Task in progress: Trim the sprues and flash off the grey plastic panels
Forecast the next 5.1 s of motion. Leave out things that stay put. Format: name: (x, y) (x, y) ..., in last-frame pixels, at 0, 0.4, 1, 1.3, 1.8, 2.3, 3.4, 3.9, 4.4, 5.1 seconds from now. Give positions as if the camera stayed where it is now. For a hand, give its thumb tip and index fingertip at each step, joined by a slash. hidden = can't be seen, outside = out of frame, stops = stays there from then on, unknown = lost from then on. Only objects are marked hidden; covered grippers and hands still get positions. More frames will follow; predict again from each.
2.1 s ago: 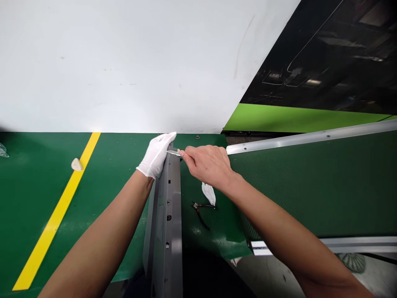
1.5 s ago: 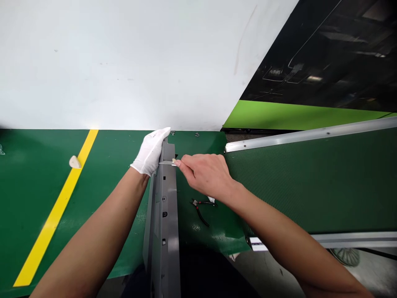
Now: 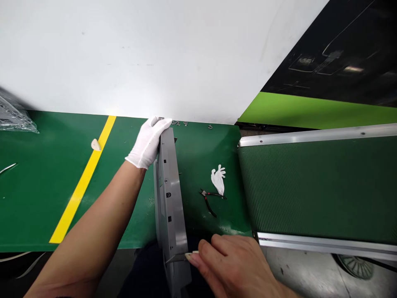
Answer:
cream-handled trimming knife: (189, 256) (189, 253) (191, 264) (192, 250) (192, 255) (193, 258) (195, 260) (195, 262) (196, 268) (215, 208)
right hand: (194, 256)/(207, 263) (196, 254)/(201, 248) (197, 264)/(210, 268) (198, 251)/(207, 256) (198, 256)/(206, 251) (199, 259)/(208, 255) (201, 264)/(209, 257) (204, 264)/(210, 258) (203, 269)/(211, 267) (191, 208)/(206, 218)

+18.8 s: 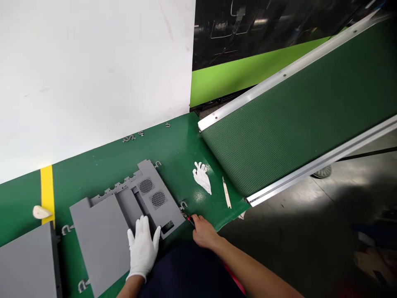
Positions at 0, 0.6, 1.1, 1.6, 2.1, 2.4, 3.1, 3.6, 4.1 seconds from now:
grey plastic panel: (124, 225) (125, 224) (125, 222) (127, 221) (129, 223) (129, 224) (126, 222) (125, 218) (129, 233)
red and black cutting pliers: (189, 219) (189, 219) (188, 218) (189, 219) (190, 216) (190, 217) (167, 180) (163, 177) (158, 177)
left hand: (157, 229)/(146, 217) (157, 229)/(147, 218) (158, 229)/(149, 217) (160, 229)/(149, 217) (160, 230)/(149, 218) (160, 230)/(148, 218) (139, 210)/(127, 202) (130, 196)/(122, 191) (129, 183)/(130, 187)
right hand: (198, 231)/(192, 220) (195, 228)/(190, 223) (190, 224)/(190, 221) (191, 225)/(192, 223) (192, 222)/(193, 224) (192, 222)/(194, 227) (162, 182)/(170, 189) (156, 178)/(166, 185) (150, 178)/(160, 184)

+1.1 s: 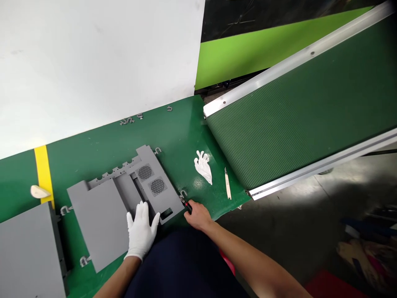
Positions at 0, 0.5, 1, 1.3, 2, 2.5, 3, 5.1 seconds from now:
grey plastic panel: (123, 207) (125, 206) (126, 208) (127, 208) (123, 207) (122, 203) (127, 216) (79, 262)
red and black cutting pliers: (187, 205) (187, 206) (188, 204) (189, 205) (166, 167) (162, 164) (157, 164) (215, 198)
left hand: (156, 214)/(147, 202) (157, 215)/(148, 202) (158, 215)/(147, 204) (158, 216)/(146, 204) (137, 196)/(125, 187) (128, 182)/(119, 176) (126, 168)/(128, 172) (84, 246)/(80, 246)
right hand: (188, 212)/(188, 209) (189, 213)/(189, 211) (190, 209)/(191, 211) (190, 210)/(191, 214) (160, 169)/(169, 177) (155, 164)/(165, 172) (149, 164)/(159, 171) (210, 188)/(210, 199)

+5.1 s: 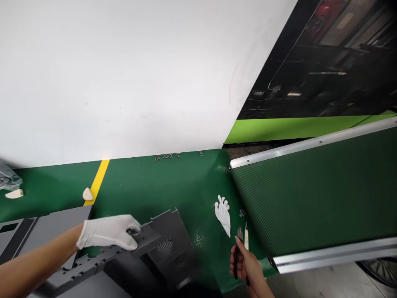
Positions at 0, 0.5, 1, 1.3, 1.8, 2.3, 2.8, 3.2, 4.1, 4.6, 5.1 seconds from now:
grey plastic panel: (127, 261) (135, 262) (140, 263) (143, 263) (141, 258) (140, 259) (141, 261) stops
red and black cutting pliers: (239, 251) (217, 250) (217, 257) (209, 225) (203, 224) (201, 223) (200, 223) (199, 223) (196, 189) (176, 204) (165, 201)
right hand: (235, 236)/(232, 251) (212, 257)/(210, 253) (218, 272)/(209, 262) (205, 230)/(209, 232) (198, 228)/(205, 231) (195, 227)/(202, 231) (195, 224)/(201, 231) (194, 221)/(201, 228) (192, 190)/(200, 197) (171, 204)/(179, 212) (160, 200)/(168, 208)

